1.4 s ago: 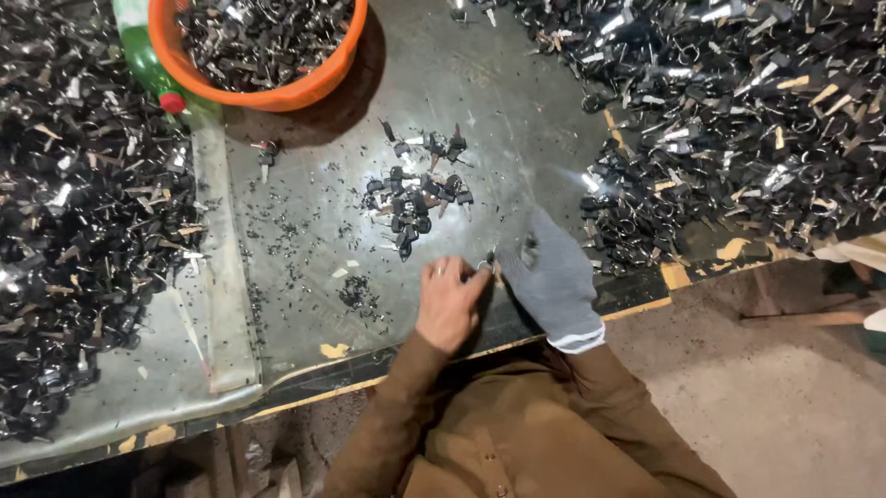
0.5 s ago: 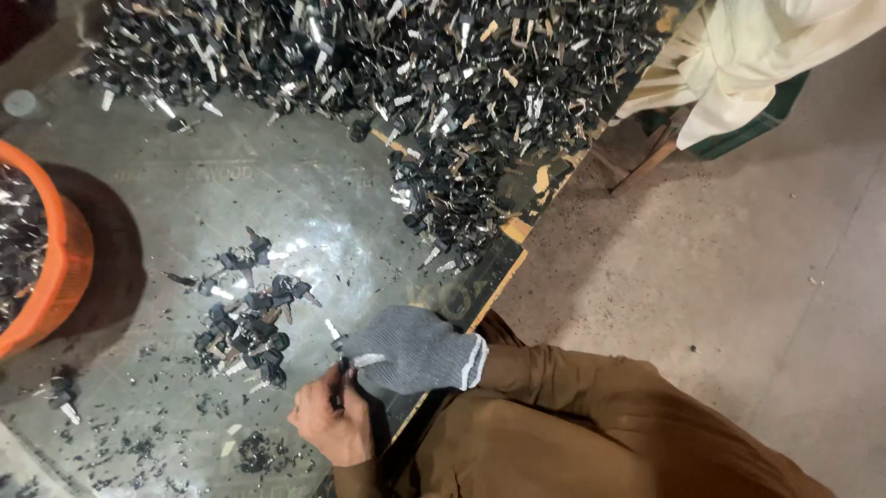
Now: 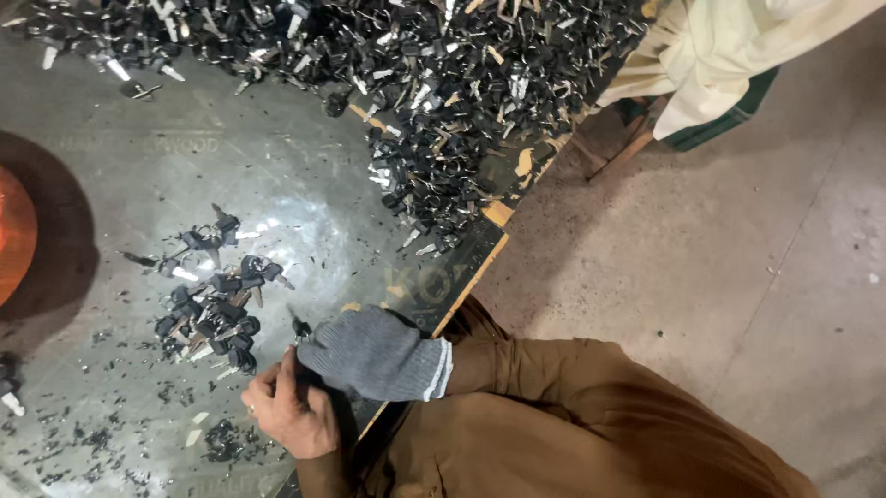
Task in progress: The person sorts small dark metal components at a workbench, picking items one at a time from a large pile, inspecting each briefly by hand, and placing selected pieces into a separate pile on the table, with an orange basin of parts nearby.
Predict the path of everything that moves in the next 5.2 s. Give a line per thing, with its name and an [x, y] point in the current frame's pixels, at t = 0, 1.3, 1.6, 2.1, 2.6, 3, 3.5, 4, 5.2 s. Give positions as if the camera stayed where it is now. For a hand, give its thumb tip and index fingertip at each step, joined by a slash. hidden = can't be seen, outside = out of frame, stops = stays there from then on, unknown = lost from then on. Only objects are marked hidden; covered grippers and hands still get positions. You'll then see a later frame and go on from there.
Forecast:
small cutter with cloth-wrapped handle: hidden [354, 427] [373, 397] [355, 396] [325, 399] [449, 299] [493, 244] [452, 206] [479, 201]
black-headed keys on a ring: [300, 333] [331, 444] [362, 437] [321, 380] [296, 383] hidden hidden hidden hidden
small heap of black-headed keys: [432, 191] [432, 191] [432, 191] [432, 191] [432, 191] [432, 191] [445, 168] [429, 187] [429, 201]
left hand: [302, 381]/[287, 345] [342, 448]/[298, 451] [379, 436]/[359, 432] [336, 399]/[326, 387] [301, 402]/[291, 383] [344, 280]/[322, 245] [447, 124]/[419, 64] [418, 174]/[396, 138] [455, 123]/[427, 110]
right hand: [317, 386]/[304, 361] [348, 471]/[313, 429] [359, 432]/[332, 395] [362, 420]/[344, 397] [339, 404]/[319, 391] [436, 311]/[429, 280] [473, 242]/[483, 207] [448, 219]/[444, 172] [460, 213]/[471, 169]

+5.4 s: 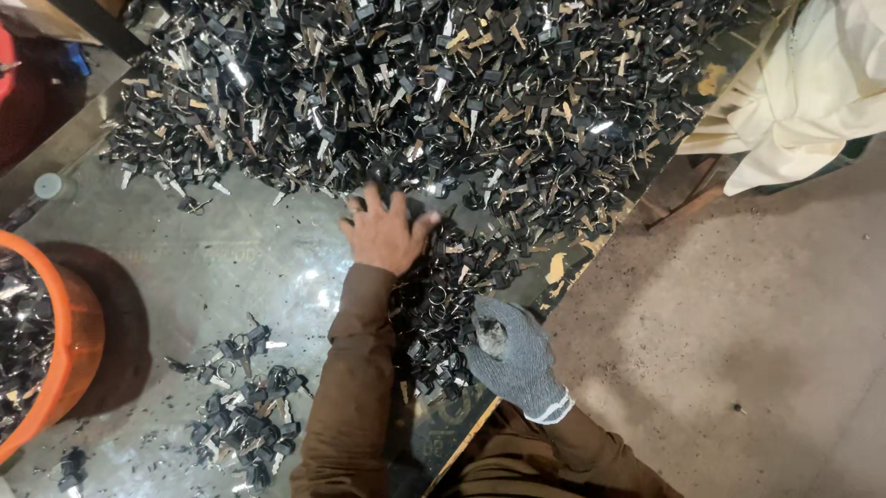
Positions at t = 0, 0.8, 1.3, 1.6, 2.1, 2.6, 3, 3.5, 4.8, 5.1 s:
small cutter with cloth-wrapped handle: [489, 335] [485, 343] [442, 497] [402, 439] outside [367, 492] outside hidden hidden hidden
black-headed keys on a ring: hidden hidden hidden [349, 363] outside [344, 471] outside [311, 494] stops
small heap of black-headed keys: [446, 304] [433, 300] [422, 307] stops
left hand: [439, 210]/[402, 193] [406, 372]/[358, 322] [363, 372]/[355, 338] [359, 366]/[353, 336] outside outside/[339, 482] outside outside outside outside
right hand: [467, 348]/[483, 301] [466, 359]/[479, 310] outside/[418, 487] [393, 465]/[392, 427] outside outside/[344, 460] outside outside outside outside

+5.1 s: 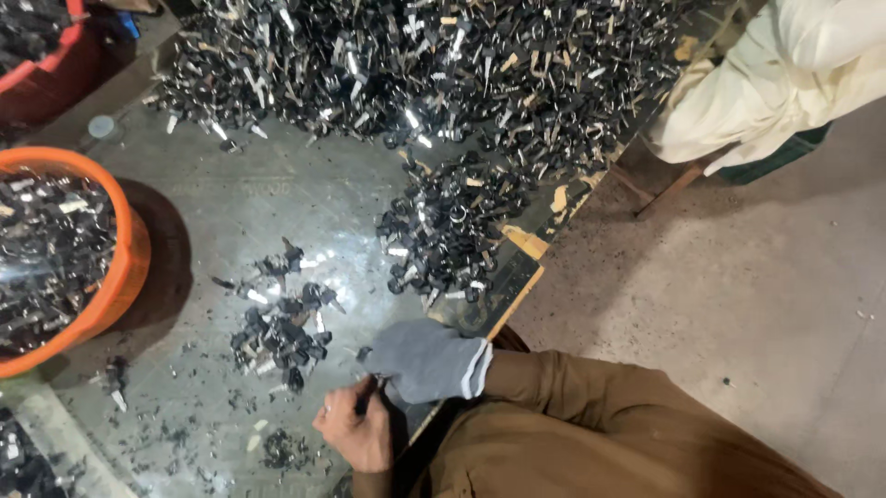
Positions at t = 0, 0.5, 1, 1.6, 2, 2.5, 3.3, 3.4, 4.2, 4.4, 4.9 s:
small cutter with cloth-wrapped handle: hidden [386, 368] hidden hidden hidden hidden hidden hidden hidden [352, 371] [348, 371]
black-headed keys on a ring: [365, 360] [363, 361] [354, 360] [344, 355] [351, 355] [330, 370] [358, 348] [345, 352] [338, 357] [331, 357] [322, 360]
left hand: [373, 390]/[370, 384] [371, 382]/[360, 376] [352, 399]/[347, 367] [364, 391]/[353, 371] [362, 390]/[323, 376] [341, 401]/[317, 390] [358, 374]/[350, 354] [356, 371]/[346, 361] [353, 389]/[344, 373] [344, 385]/[339, 372] [340, 380]/[327, 372]
right hand: [395, 380]/[391, 376] [383, 380]/[366, 364] [376, 401]/[375, 391] [362, 378]/[367, 371] [374, 393]/[354, 375] [369, 408]/[351, 395] [377, 361]/[364, 343] [380, 338]/[372, 323] [352, 378]/[340, 368] [346, 378]/[329, 362] [341, 378]/[323, 364]

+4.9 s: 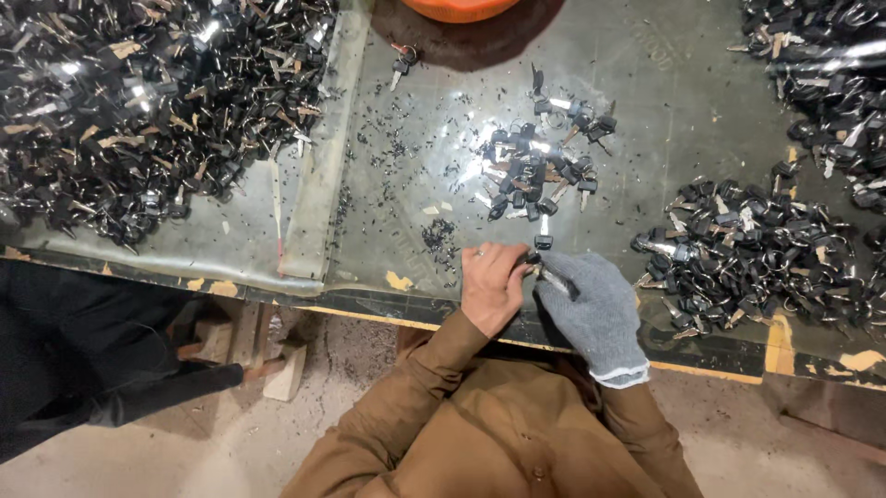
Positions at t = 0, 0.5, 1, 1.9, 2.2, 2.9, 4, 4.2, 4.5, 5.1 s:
small cutter with cloth-wrapped handle: [555, 281] hidden hidden [572, 317] [640, 349] [631, 337] [621, 348] [638, 309] [594, 309] [591, 303]
black-headed keys on a ring: [541, 246] [543, 239] [550, 250] [541, 282] [555, 278] hidden hidden hidden hidden hidden
black-headed keys on a ring: hidden hidden hidden hidden hidden [685, 251] [598, 345] [614, 290] [582, 283] [567, 281]
left hand: [523, 269]/[528, 255] [524, 267]/[534, 252] [528, 282]/[531, 242] [526, 312]/[536, 284] [540, 283]/[568, 251] [663, 254]/[700, 232] [581, 349]/[606, 343] [570, 302]/[600, 281] [563, 293]/[569, 283] [547, 291]/[562, 283]
right hand: [545, 278]/[547, 253] [534, 267]/[540, 256] [541, 283]/[545, 266] [587, 299]/[577, 272] [628, 361]/[656, 300] [614, 346]/[648, 294] [588, 347]/[602, 301] [614, 310]/[646, 279] [586, 320]/[598, 295] [572, 299]/[576, 276]

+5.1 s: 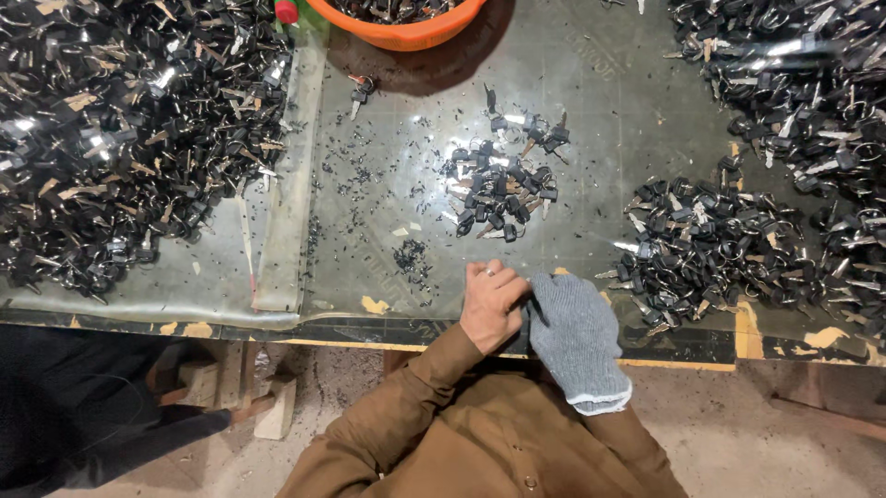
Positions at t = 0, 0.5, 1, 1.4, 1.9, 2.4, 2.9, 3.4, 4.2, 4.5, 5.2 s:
small cutter with cloth-wrapped handle: [553, 309] [550, 304] [551, 299] hidden hidden hidden hidden [548, 332] [554, 312] [543, 308] [544, 300]
black-headed keys on a ring: [530, 289] [527, 281] [537, 276] [543, 267] [545, 268] [545, 274] [522, 279] [515, 328] [544, 289] [537, 282] [533, 279]
left hand: [514, 301]/[527, 291] [521, 290]/[524, 277] [517, 286]/[525, 279] [514, 290]/[524, 281] [510, 287]/[512, 247] [506, 292]/[518, 276] [510, 309]/[512, 275] [530, 344]/[527, 307] [517, 305]/[538, 283] [515, 300]/[525, 291] [514, 295]/[523, 290]
right hand: [536, 306]/[537, 283] [543, 304]/[542, 278] [543, 301]/[546, 277] [529, 294]/[535, 286] [535, 303]/[536, 281] [535, 306]/[534, 282] [519, 316]/[517, 292] [527, 348]/[537, 297] [547, 314]/[563, 280] [536, 311]/[539, 284] [536, 304]/[538, 281]

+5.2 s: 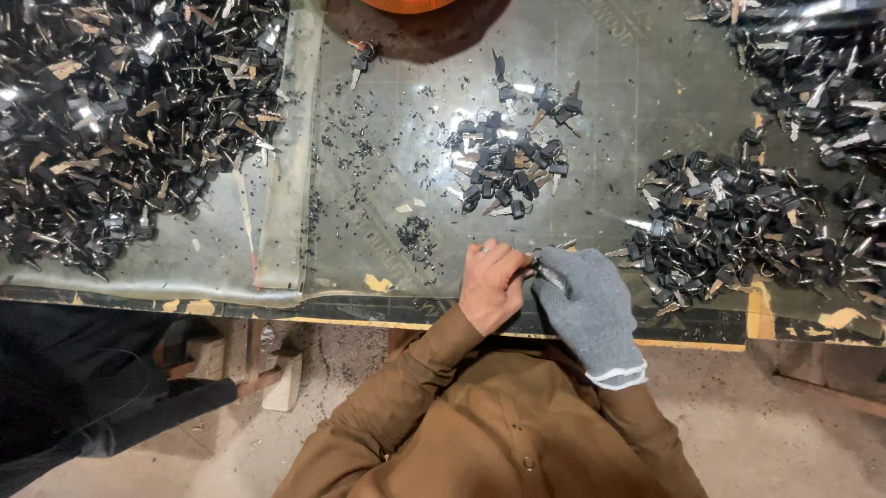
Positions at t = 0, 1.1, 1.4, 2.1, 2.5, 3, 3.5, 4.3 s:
small cutter with cloth-wrapped handle: [551, 278] [556, 281] [561, 280] [546, 274] [538, 271] hidden hidden [542, 320]
black-headed keys on a ring: [540, 256] [548, 253] [547, 254] [536, 246] [529, 244] [529, 251] [514, 247] [523, 308]
left hand: [520, 273]/[529, 267] [525, 271]/[532, 261] [525, 272]/[530, 263] [502, 275]/[528, 252] [517, 278]/[525, 263] [507, 278]/[505, 237] [488, 270]/[495, 250] [521, 329]/[513, 293]
right hand: [543, 282]/[545, 258] [545, 281]/[548, 257] [549, 281]/[558, 256] [531, 286]/[535, 262] [532, 273]/[536, 255] [529, 298]/[529, 274] [520, 301]/[516, 273] [515, 332]/[529, 282]

